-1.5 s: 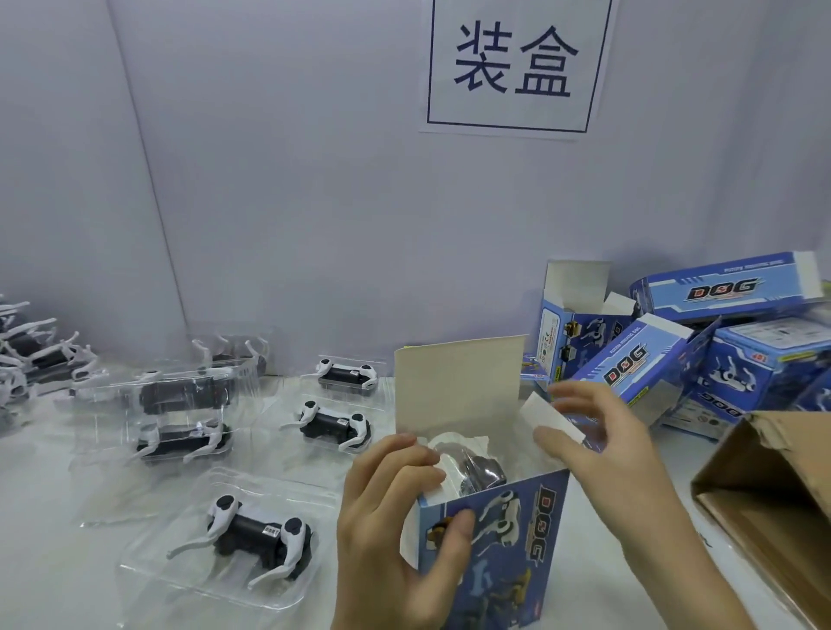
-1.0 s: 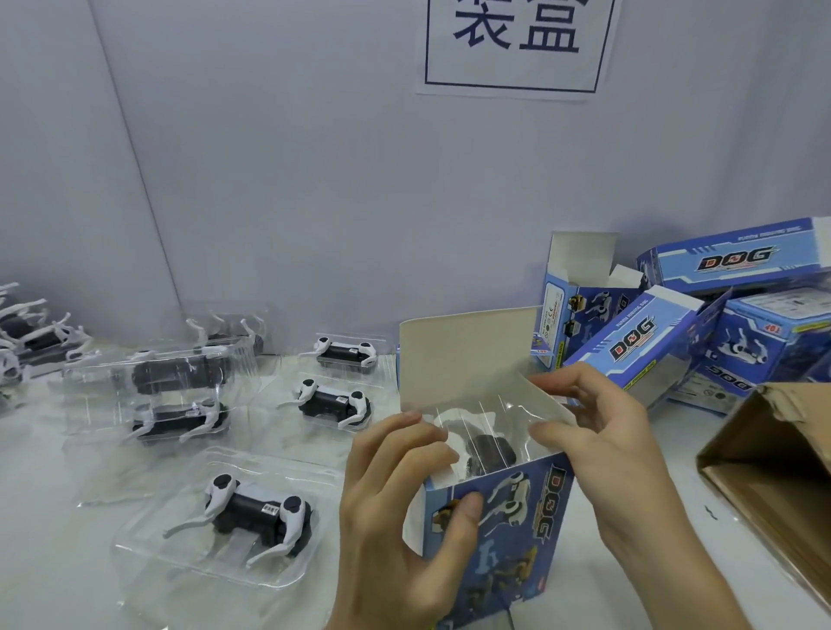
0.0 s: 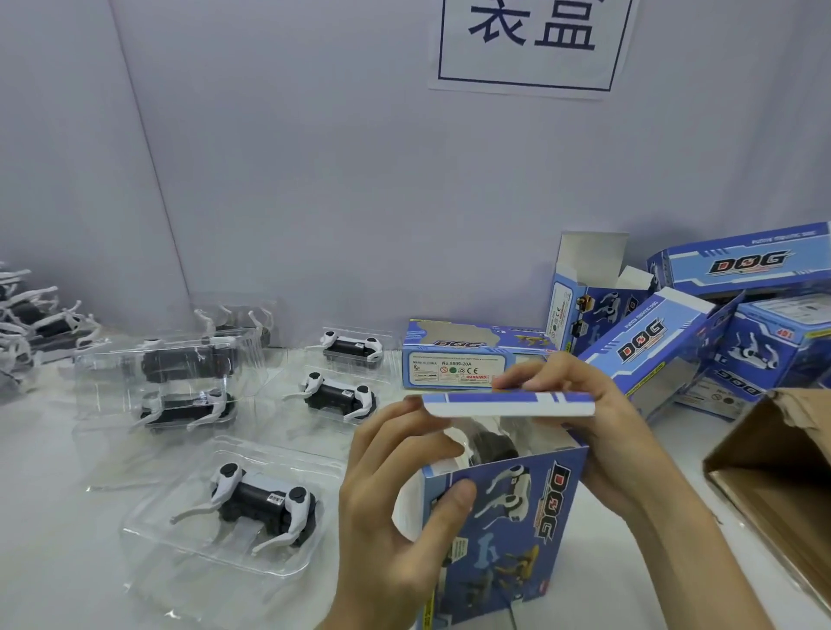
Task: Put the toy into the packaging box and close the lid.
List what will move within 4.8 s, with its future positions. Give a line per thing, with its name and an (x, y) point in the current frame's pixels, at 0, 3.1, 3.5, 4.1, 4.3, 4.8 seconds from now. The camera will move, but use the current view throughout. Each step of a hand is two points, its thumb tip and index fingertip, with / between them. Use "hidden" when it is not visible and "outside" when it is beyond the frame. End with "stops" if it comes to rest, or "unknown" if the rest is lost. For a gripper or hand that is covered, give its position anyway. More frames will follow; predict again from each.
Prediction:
blue DOG toy box: (500, 513) hidden hidden hidden (470, 495) (472, 488)

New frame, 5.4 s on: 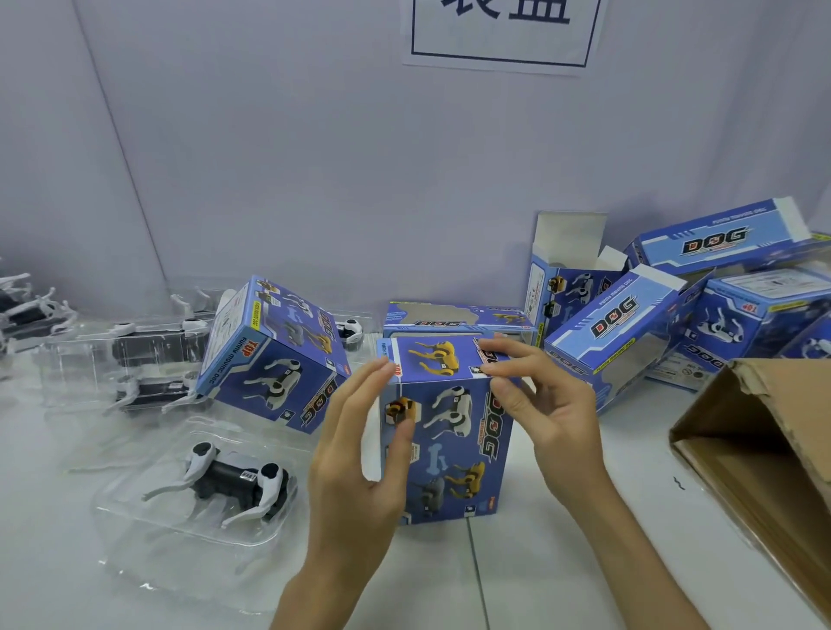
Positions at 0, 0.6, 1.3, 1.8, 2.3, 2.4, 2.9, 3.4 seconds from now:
blue DOG toy box: (445, 429) (448, 431) (473, 439) (544, 335) hidden hidden hidden hidden
blue DOG toy box: (274, 355) (274, 355) (274, 355) (274, 355) (276, 351) (274, 354) (310, 338) (353, 330)
left hand: (402, 418)/(389, 364) (394, 407)/(397, 378) (472, 514)/(458, 408) (387, 437)/(369, 378) (320, 404)/(225, 380) (322, 401)/(213, 368) (310, 400)/(257, 374) (342, 404)/(291, 353)
right hand: (494, 379)/(482, 368) (504, 382)/(492, 373) (554, 364)/(516, 366) (586, 350)/(574, 352) (640, 369)/(649, 366) (579, 367)/(584, 358) (374, 467)/(429, 358) (355, 385)/(448, 305)

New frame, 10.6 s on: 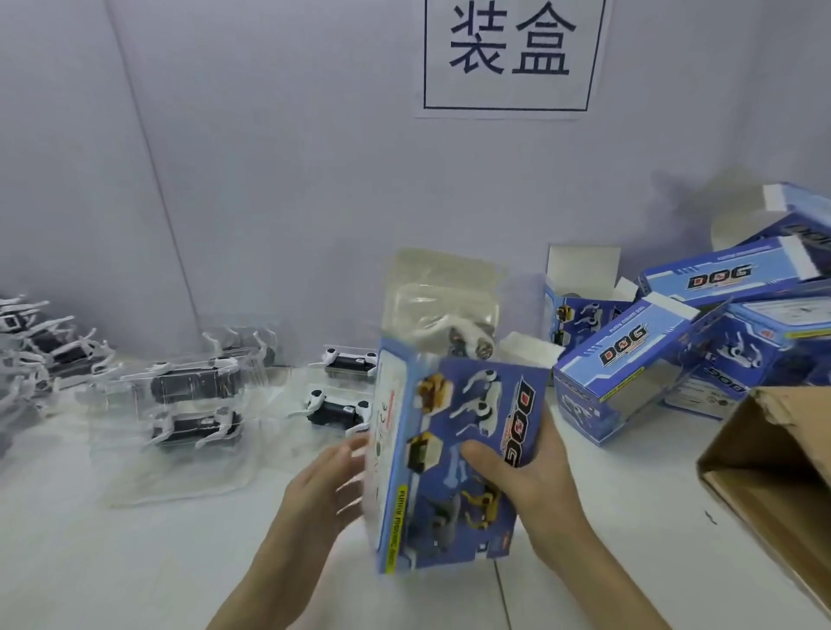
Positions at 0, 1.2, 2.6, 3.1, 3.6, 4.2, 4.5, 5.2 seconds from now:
blue DOG toy box: hidden (434, 495) (449, 489) (441, 474) (410, 459) (399, 446) stops
robot dog toy in clear tray: hidden (395, 426) (437, 417) hidden hidden hidden hidden hidden

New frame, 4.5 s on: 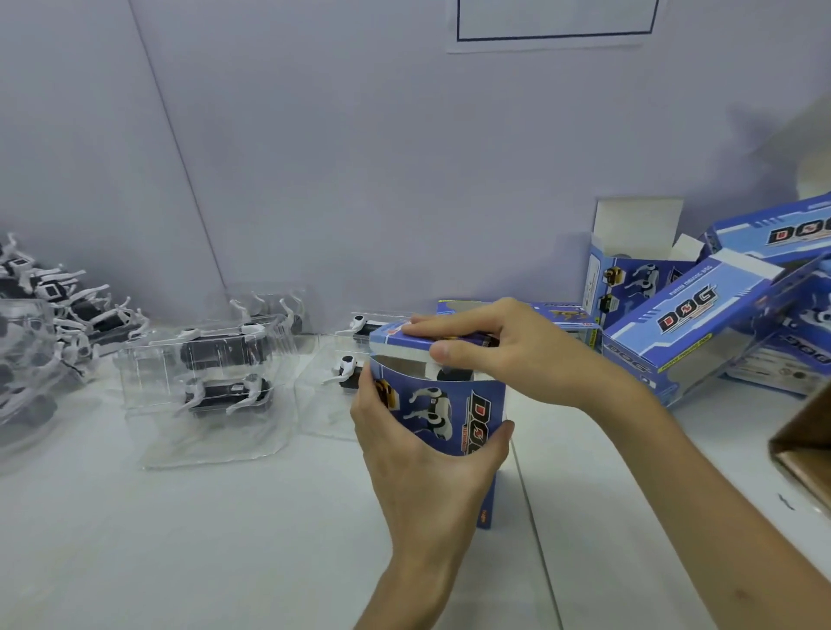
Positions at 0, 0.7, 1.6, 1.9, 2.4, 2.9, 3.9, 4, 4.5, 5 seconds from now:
blue DOG toy box: (439, 418) (439, 422) (449, 422) (449, 419) (450, 422) (445, 424) (444, 424) (444, 422) (431, 407) (478, 396)
left hand: (514, 433)/(379, 355) (516, 425)/(381, 339) (490, 420)/(458, 369) (488, 421)/(459, 372) (453, 396)/(433, 351) (422, 381)/(431, 367) (390, 372)/(398, 359) (392, 369)/(394, 351) (394, 376)/(392, 372) (501, 431)/(406, 330)
right hand: (426, 343)/(401, 324) (422, 379)/(392, 329) (455, 370)/(467, 358) (455, 365)/(470, 365) (496, 366)/(469, 365) (496, 386)/(468, 378) (479, 399)/(479, 382) (476, 391)/(482, 383) (475, 358)/(473, 353) (494, 291)/(475, 333)

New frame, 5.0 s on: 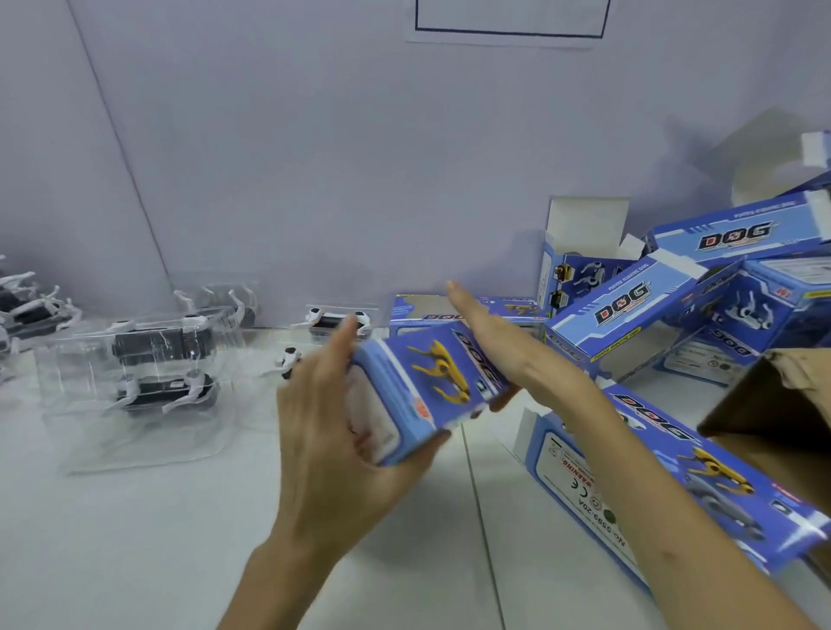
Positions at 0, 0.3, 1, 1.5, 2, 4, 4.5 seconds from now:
blue DOG toy box: (426, 387) (398, 389) hidden hidden hidden hidden hidden
blue DOG toy box: (656, 483) (656, 483) (656, 483) (632, 502) (392, 317) (400, 346) hidden
left hand: (444, 422)/(349, 319) (451, 433)/(424, 369) (451, 436)/(448, 365) (426, 438)/(424, 439) (377, 374)/(350, 332) (345, 366)/(414, 355) unknown
right hand: (445, 282)/(429, 325) (471, 308)/(450, 365) (739, 389)/(749, 380) (595, 399)/(605, 413) (440, 361)/(460, 335) (529, 351)/(528, 339) (332, 430)/(341, 415)

